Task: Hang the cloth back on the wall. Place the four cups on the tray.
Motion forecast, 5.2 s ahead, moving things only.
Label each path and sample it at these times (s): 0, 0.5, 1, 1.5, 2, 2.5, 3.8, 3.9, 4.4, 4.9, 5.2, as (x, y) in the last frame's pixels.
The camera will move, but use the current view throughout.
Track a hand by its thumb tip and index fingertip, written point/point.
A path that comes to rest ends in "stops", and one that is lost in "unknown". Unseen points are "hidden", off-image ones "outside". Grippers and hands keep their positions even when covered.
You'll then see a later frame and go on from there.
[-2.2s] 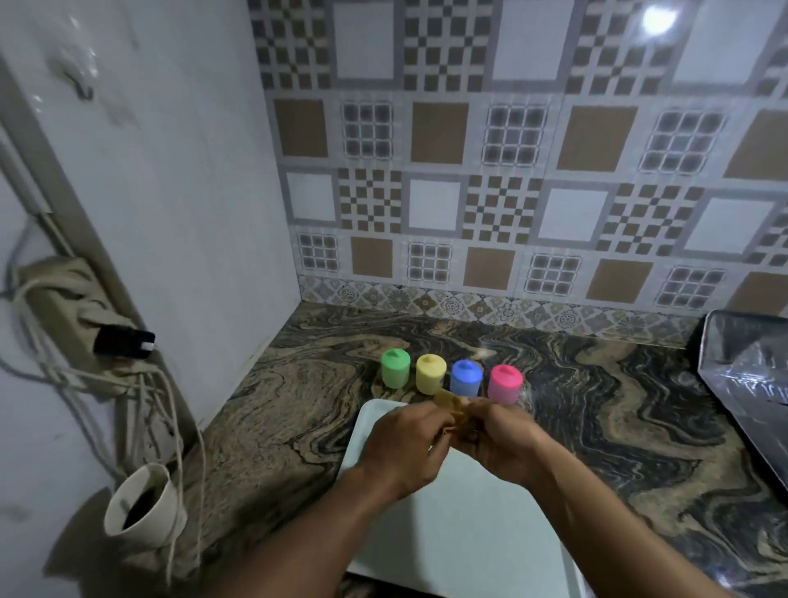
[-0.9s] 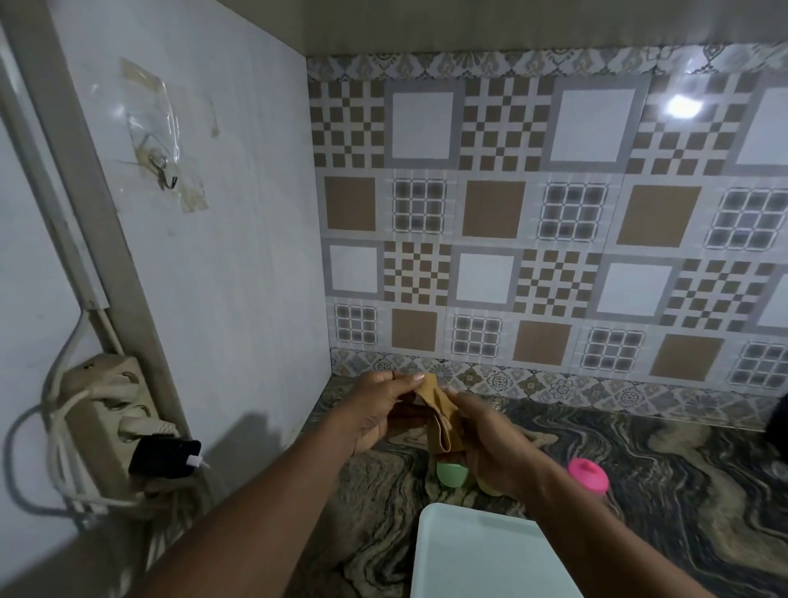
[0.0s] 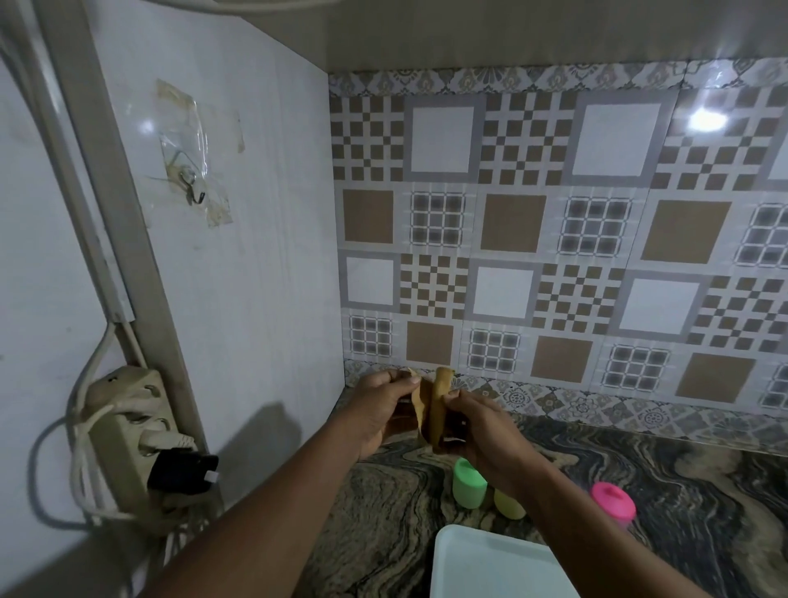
mustard yellow cloth: (431, 404) (420, 391) (389, 370) (396, 357) (389, 368) (375, 373) (185, 251) (196, 256) (195, 251) (187, 233) (187, 233)
left hand: (418, 381)/(425, 387) (396, 364)/(410, 370) (362, 353)/(381, 353) (376, 376)/(366, 343) (363, 369)/(376, 345) (376, 371)/(382, 370) (160, 215)/(155, 203) (178, 222)/(167, 222) (249, 307)/(238, 303) (341, 330)/(341, 325) (448, 433)/(438, 401)
right hand: (448, 398)/(430, 410) (441, 382)/(430, 387) (424, 385)/(428, 386) (451, 337)/(436, 332) (429, 348)/(423, 343) (406, 369)/(395, 361) (223, 197)/(206, 190) (233, 205)/(208, 205) (262, 251)/(237, 245) (374, 297)/(361, 296) (481, 419)/(475, 409)

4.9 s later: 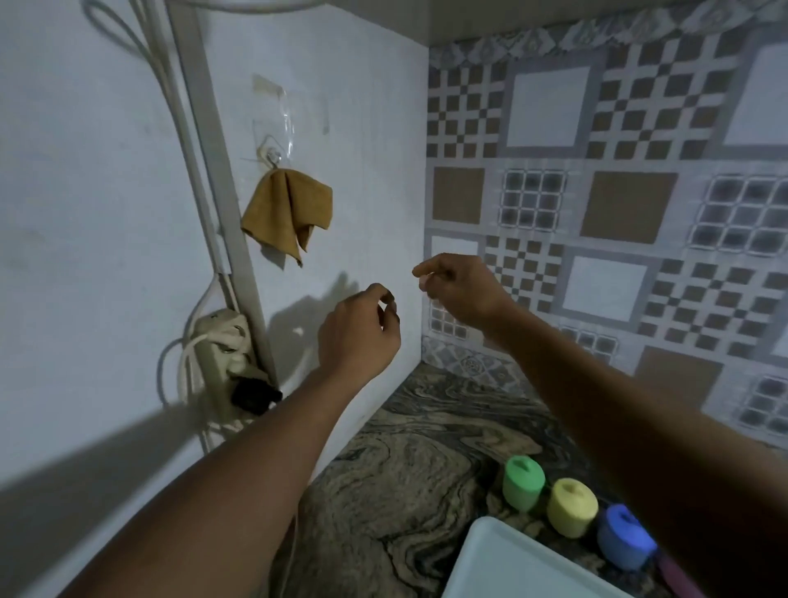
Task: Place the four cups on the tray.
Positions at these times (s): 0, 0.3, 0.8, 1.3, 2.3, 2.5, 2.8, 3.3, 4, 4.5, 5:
green lidded cup: (523, 482) (523, 482) (531, 484) (511, 514) hidden hidden hidden (493, 545) stops
yellow lidded cup: (571, 507) (571, 507) (566, 498) (551, 527) (569, 581) stops
blue lidded cup: (625, 536) (625, 536) (625, 536) (625, 536) (638, 530) (645, 535) (646, 564) outside outside stops
pink lidded cup: (678, 577) (678, 577) (678, 577) (678, 577) (689, 559) (686, 563) outside outside outside outside outside
pale green plastic tray: (523, 570) (523, 570) (523, 570) (523, 570) (523, 570) (523, 570) (523, 570) (523, 570) (523, 570) outside outside
left hand: (391, 304)/(393, 299) (497, 427)/(494, 392) (519, 501)/(534, 454) (502, 546)/(514, 496) (620, 554)/(639, 485) (634, 563)/(648, 516) (634, 595)/(637, 540) outside/(655, 597) outside/(627, 588) outside outside/(553, 587)
right hand: (426, 276)/(415, 273) (537, 421)/(535, 410) (571, 524)/(559, 468) (543, 560)/(551, 506) (681, 594)/(684, 522) (683, 583)/(683, 536) outside/(698, 579) outside outside outside outside

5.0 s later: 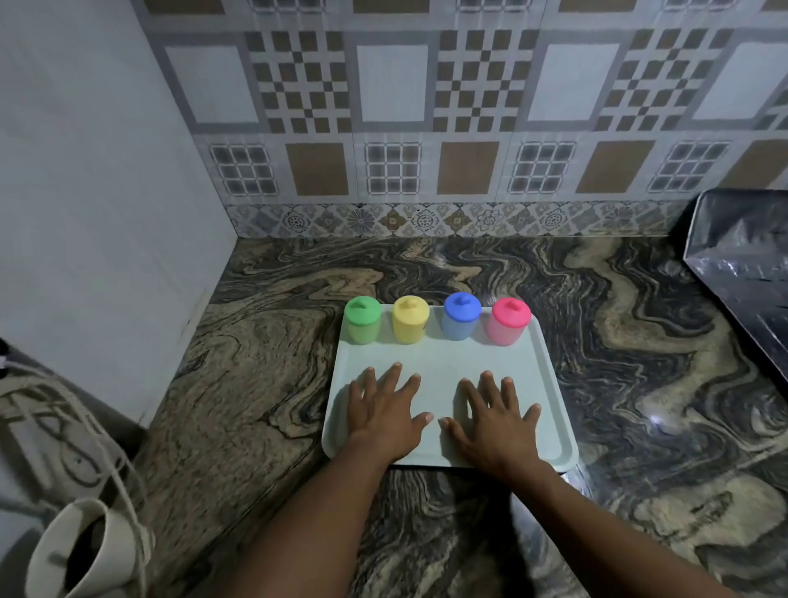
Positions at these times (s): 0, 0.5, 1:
pale green plastic tray: (446, 383) (433, 328) (427, 304)
left hand: (429, 409)/(415, 370) (423, 343)/(404, 307) (413, 307)/(398, 278)
right hand: (446, 417)/(466, 380) (430, 334)/(448, 310) (423, 299)/(440, 278)

